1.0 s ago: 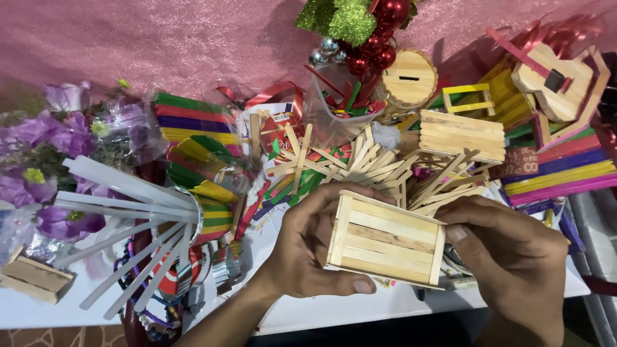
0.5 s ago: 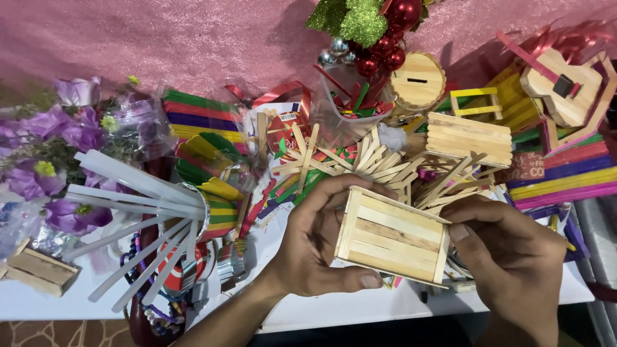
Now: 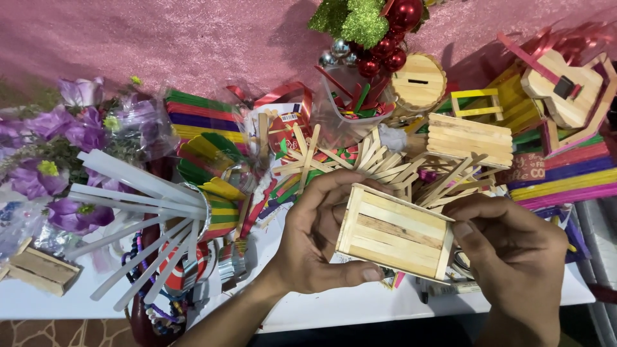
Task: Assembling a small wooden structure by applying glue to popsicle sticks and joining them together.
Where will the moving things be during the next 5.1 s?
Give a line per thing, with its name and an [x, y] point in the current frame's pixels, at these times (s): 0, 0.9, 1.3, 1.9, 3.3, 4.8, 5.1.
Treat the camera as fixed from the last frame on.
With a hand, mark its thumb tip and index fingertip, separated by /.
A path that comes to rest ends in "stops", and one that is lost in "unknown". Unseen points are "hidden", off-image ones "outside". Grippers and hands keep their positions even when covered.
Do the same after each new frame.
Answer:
small popsicle-stick box: [395, 234] [394, 225] [396, 224] [396, 223] [344, 212] hidden hidden
plain wooden popsicle stick: [405, 202] [406, 195] [409, 195] [411, 193] [404, 194] [375, 210] [374, 208]
left hand: [373, 274]/[363, 178] [372, 266]/[355, 173] [374, 262]/[356, 172] [374, 261]/[354, 177] [387, 229]/[341, 161] [374, 212]/[370, 227] [370, 211]/[366, 225]
right hand: [456, 224]/[456, 218] [457, 216]/[458, 211] [461, 212]/[463, 207] [464, 213]/[462, 200] [439, 221]/[432, 220] [469, 261]/[459, 222] [470, 263]/[451, 216]

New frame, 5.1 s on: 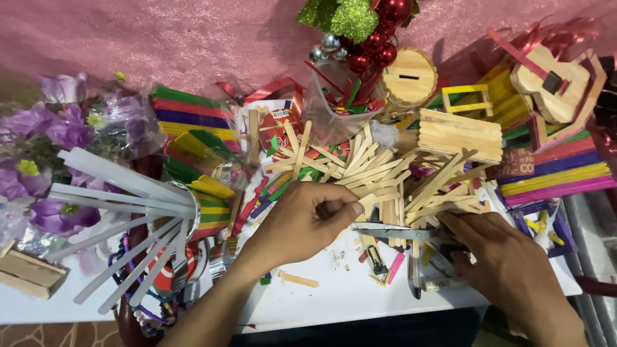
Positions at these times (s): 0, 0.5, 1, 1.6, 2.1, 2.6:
plain wooden popsicle stick: [364, 204] [354, 195] [377, 225] [375, 229] stops
black-handled scissors: [422, 234] [510, 234] [399, 255] [395, 257] [391, 255] [397, 258]
left hand: [360, 207]/[357, 221] [352, 199]/[355, 208] [377, 224]/[360, 249] [370, 231]/[354, 254] stops
right hand: [461, 258]/[441, 211] [519, 283]/[529, 225] [422, 305]/[414, 280] [405, 291]/[400, 273] [404, 293]/[398, 274] [390, 297]/[406, 275]

